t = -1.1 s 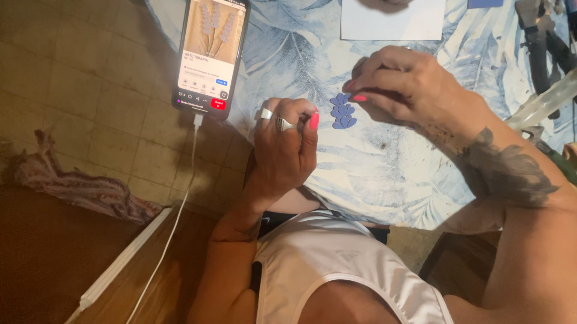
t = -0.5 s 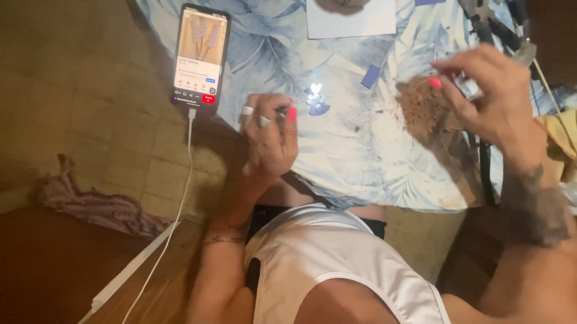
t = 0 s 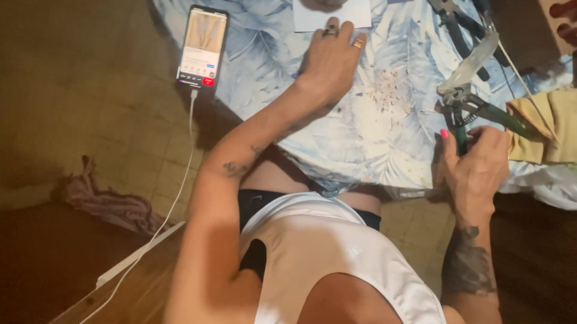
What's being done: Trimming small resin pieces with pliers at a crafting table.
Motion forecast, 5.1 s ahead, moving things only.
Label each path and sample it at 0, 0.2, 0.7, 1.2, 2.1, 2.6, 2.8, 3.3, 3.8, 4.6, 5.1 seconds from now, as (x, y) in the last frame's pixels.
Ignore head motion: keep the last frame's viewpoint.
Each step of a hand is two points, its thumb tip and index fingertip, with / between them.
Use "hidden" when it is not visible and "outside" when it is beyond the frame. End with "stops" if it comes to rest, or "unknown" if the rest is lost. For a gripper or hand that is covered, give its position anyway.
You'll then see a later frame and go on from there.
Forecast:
green-handled tile nippers: (467, 112) (464, 112) (533, 112) (491, 97) (509, 87) (508, 87) (506, 86) (505, 83) (450, 107) (401, 116) (401, 117)
small blue rectangular tile: (335, 63) (335, 63) (335, 63) (335, 63) (335, 63) (335, 63) (335, 63) (354, 90) (374, 120) (364, 109) (363, 111)
left hand: (341, 62)/(360, 35) (343, 60)/(354, 51) (341, 62)/(351, 58) (341, 67)/(355, 62) (330, 73)/(351, 70) (325, 64)/(345, 66) (322, 60)/(338, 71) (332, 70)/(358, 71) (368, 127)/(377, 119) (358, 116)/(361, 107) (359, 118)/(361, 109)
right hand: (448, 134)/(476, 136) (454, 136)/(469, 146) (549, 158)/(515, 173) (486, 129)/(482, 146) (502, 126)/(491, 141) (501, 125)/(494, 142) (496, 125)/(489, 139) (491, 118)/(484, 115) (439, 120)/(441, 114) (421, 140)/(421, 117) (422, 141)/(421, 117)

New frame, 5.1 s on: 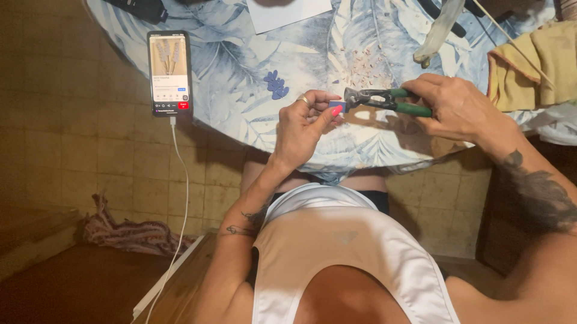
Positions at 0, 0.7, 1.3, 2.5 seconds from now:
green-handled tile nippers: (382, 98) (383, 96) (382, 89) (408, 57)
small blue rectangular tile: (337, 106) (338, 99) (351, 103) hidden
left hand: (338, 110)/(338, 100) (326, 88)/(352, 77) (358, 115)/(364, 89) (398, 55)/(390, 71)
right hand: (409, 116)/(404, 91) (408, 122)/(409, 88) (364, 113)/(383, 89) (401, 62)/(408, 35)

